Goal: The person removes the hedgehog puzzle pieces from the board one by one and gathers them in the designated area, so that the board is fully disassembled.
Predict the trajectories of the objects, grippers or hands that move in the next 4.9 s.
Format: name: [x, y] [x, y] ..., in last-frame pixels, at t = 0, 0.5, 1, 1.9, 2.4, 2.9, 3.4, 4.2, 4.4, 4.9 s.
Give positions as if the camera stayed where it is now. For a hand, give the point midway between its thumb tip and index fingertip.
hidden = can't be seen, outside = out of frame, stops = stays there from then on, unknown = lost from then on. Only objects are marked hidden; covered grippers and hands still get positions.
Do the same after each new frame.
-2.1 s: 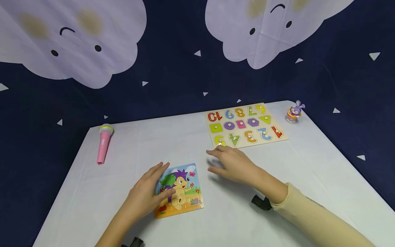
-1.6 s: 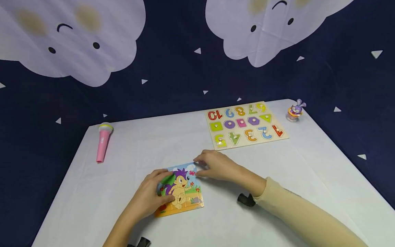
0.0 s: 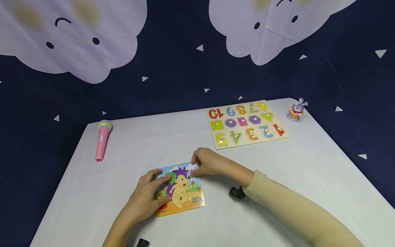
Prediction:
jigsaw piece with cloud and pink butterfly: [191, 171] [191, 171] [191, 171] [192, 171] [191, 170] [191, 169] [199, 167] [249, 159] [257, 158] [261, 157]
right hand: [192, 172] [192, 172] [193, 173] [191, 172] [190, 172] [191, 170] [201, 168] [252, 159] [260, 158] [264, 157]

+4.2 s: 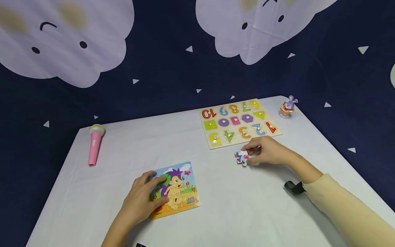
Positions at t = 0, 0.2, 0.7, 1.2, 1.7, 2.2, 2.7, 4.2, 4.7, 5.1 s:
jigsaw piece with cloud and pink butterfly: [243, 157] [250, 156] [254, 155] stops
right hand: [245, 157] [253, 156] [257, 155] [258, 154] [257, 154] [250, 150] [215, 154] [176, 176] stops

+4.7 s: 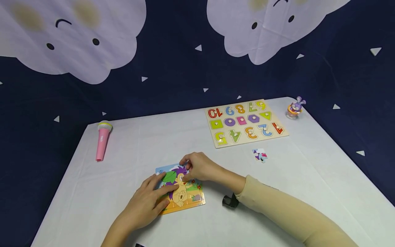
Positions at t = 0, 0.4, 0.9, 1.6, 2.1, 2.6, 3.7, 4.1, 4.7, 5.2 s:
jigsaw piece with purple hedgehog hair: [178, 172] [178, 172] [178, 171] [178, 171] [185, 169] [205, 161] [237, 156] stops
right hand: [182, 174] [181, 174] [181, 174] [181, 174] [190, 170] [209, 163] [240, 156] stops

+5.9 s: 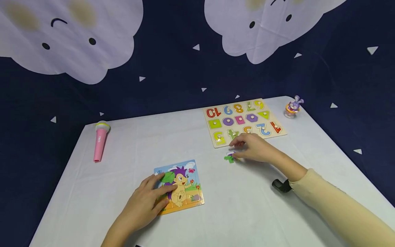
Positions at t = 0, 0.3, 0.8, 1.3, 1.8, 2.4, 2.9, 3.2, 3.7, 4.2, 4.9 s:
left hand: [174, 194] [171, 193] [161, 197] [162, 200] stops
right hand: [232, 152] [218, 153] [189, 164] [174, 170] [169, 169] [166, 171] [167, 174] [170, 174] [169, 176] [168, 176] [173, 171]

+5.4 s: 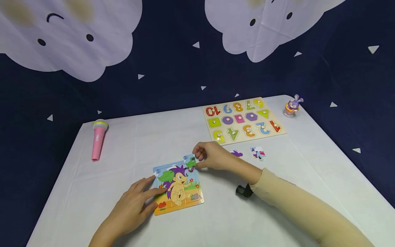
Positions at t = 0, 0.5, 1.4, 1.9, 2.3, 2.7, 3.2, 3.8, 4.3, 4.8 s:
jigsaw piece with green leaf and blue sky: [190, 162] [205, 159] [211, 161] [211, 161] stops
left hand: [162, 199] [162, 199] [163, 198] [163, 198] [162, 198] [162, 198] [170, 197] [178, 200] stops
right hand: [195, 163] [210, 160] [216, 162] [216, 161] [216, 161] [214, 161] [198, 174] [192, 181] stops

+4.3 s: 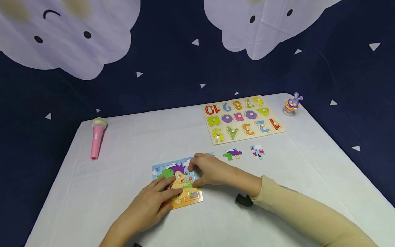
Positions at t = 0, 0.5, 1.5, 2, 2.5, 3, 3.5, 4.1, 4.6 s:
jigsaw piece with hedgehog snout and red flower: [189, 179] [188, 179] [188, 179] [189, 179] [196, 176] [216, 174] [236, 170] [256, 167] [266, 168]
right hand: [192, 181] [189, 181] [188, 181] [191, 181] [201, 179] [221, 176] [242, 171] [260, 168] [269, 170]

